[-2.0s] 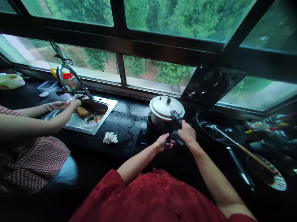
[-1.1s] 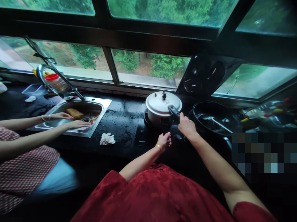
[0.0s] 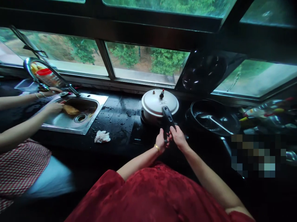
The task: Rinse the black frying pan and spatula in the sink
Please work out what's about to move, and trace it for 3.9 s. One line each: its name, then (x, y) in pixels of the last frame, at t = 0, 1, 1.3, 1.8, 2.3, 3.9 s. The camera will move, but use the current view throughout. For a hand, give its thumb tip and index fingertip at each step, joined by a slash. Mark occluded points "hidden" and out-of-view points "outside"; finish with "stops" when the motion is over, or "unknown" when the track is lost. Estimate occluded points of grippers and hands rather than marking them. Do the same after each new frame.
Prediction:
silver pressure cooker lid with black handle: (160, 102) (161, 102) (161, 101) (160, 101) (160, 100) (161, 95)
black stove knob: (186, 138) (186, 138) (186, 138) (186, 138) (186, 138) (180, 133)
left hand: (161, 128)/(168, 135) (169, 130)/(167, 136) (167, 130)/(165, 135) (165, 127)/(166, 133) (156, 126)/(165, 131) outside
right hand: (171, 126)/(170, 128) (166, 127)/(166, 129) (165, 127)/(164, 129) (165, 125)/(164, 127) (169, 126)/(166, 125) (177, 135)/(180, 130)

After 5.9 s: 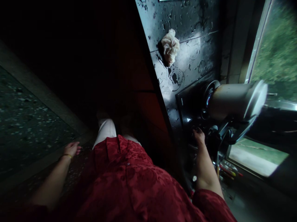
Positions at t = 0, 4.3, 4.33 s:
left hand: (80, 143)/(79, 144) outside outside

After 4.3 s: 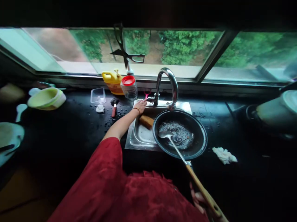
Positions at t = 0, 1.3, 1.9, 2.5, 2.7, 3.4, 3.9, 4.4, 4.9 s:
black frying pan: (180, 134) (167, 129) (164, 127) stops
metal spatula with wooden handle: (187, 164) (169, 152) (177, 143) (197, 155) (189, 145) (168, 138) (192, 157) (174, 136) (193, 151)
orange-brown sponge: (147, 121) (135, 140) (141, 137) (142, 138) (143, 137) (144, 138) (144, 137) (132, 132) (133, 132)
left hand: (144, 107)/(149, 105) (136, 141)/(131, 139) (141, 139)/(137, 137) (142, 139)/(138, 138) (142, 138)/(138, 137) (145, 138)/(142, 137) (144, 138)/(141, 137) (133, 134)/(128, 133) (134, 135)/(129, 133)
right hand: (196, 194)/(190, 188) (185, 178)/(181, 163) (184, 157)/(177, 143) (220, 176)/(201, 157) (204, 163)/(193, 147) (174, 152)/(169, 140) (210, 176)/(195, 158) (183, 150)/(177, 136) (210, 171)/(196, 152)

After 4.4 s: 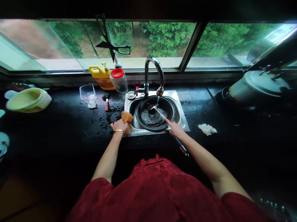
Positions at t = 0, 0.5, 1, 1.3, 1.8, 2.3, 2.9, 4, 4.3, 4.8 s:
metal spatula with wooden handle: (165, 118) (181, 127) (159, 120) (163, 130) (178, 125) (176, 124) (171, 121) (159, 127) (149, 124) (149, 128)
left hand: (127, 123)/(123, 123) (129, 124)/(124, 124) (129, 124)/(125, 124) (129, 124)/(125, 124) (129, 124)/(125, 123) (129, 124)/(125, 124) (129, 124)/(125, 124) (164, 134)/(165, 139) (152, 132)/(151, 134) (148, 139)/(147, 138)
right hand: (173, 129)/(167, 119) (194, 139)/(183, 127) (166, 130)/(161, 121) (174, 140)/(165, 130) (187, 138)/(179, 126) (185, 136)/(178, 125) (178, 133)/(173, 122) (163, 140)/(163, 134) (176, 139)/(176, 140) (172, 140)/(170, 138)

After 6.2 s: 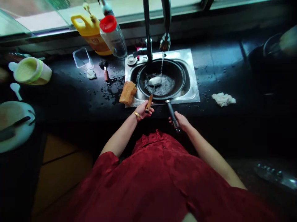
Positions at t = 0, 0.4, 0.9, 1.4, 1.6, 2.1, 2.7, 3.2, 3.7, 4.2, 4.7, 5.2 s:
black frying pan: (161, 79) (161, 79) (161, 79) (161, 79) (161, 79) (161, 79) (151, 80) stops
metal spatula with wooden handle: (152, 96) (154, 95) (154, 95) (154, 95) (154, 95) (153, 95) (150, 93) (150, 93) (149, 94) (157, 97) (167, 87) (169, 92)
orange-brown sponge: (128, 93) (128, 93) (128, 93) (128, 93) (128, 93) (128, 93) (109, 82) (112, 81) stops
left hand: (147, 100)/(153, 104) (157, 139)/(155, 140) (161, 127)/(160, 129) (173, 132)/(173, 133) (159, 127)/(159, 128) (150, 103)/(151, 104) (116, 85)/(109, 78) (144, 95)/(141, 101) (149, 98)/(144, 106) (158, 104)/(155, 105) (166, 94)/(162, 96) (171, 100)/(166, 101)
right hand: (175, 113)/(172, 115) (176, 144)/(177, 147) (183, 136)/(182, 135) (175, 137)/(174, 135) (182, 137)/(181, 135) (187, 122)/(184, 120) (173, 114)/(171, 114) (176, 119)/(175, 117) (184, 143)/(182, 141) (235, 183)/(226, 178) (254, 144)/(245, 141) (241, 150)/(234, 148)

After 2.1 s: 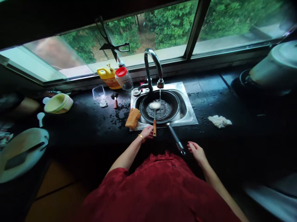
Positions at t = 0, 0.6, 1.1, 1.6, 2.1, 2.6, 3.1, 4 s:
black frying pan: (160, 106) (153, 106) stops
metal spatula with wooden handle: (155, 120) (152, 118) (152, 118) (151, 119) (158, 122) (165, 114) (167, 118) (166, 124)
orange-brown sponge: (133, 118) (118, 110) stops
left hand: (152, 127)/(153, 128) (124, 113)/(118, 107) (147, 120)/(144, 125) (151, 122)/(147, 129) (159, 129)/(156, 128) (165, 120)/(162, 120) (170, 124)/(166, 125) (173, 138)/(165, 138)
right hand: (189, 144)/(187, 143) (175, 137)/(173, 137) (178, 142)/(178, 140) (191, 170)/(188, 168) outside/(252, 221) (267, 169)/(258, 166) (259, 178)/(251, 177) (260, 175)/(252, 173)

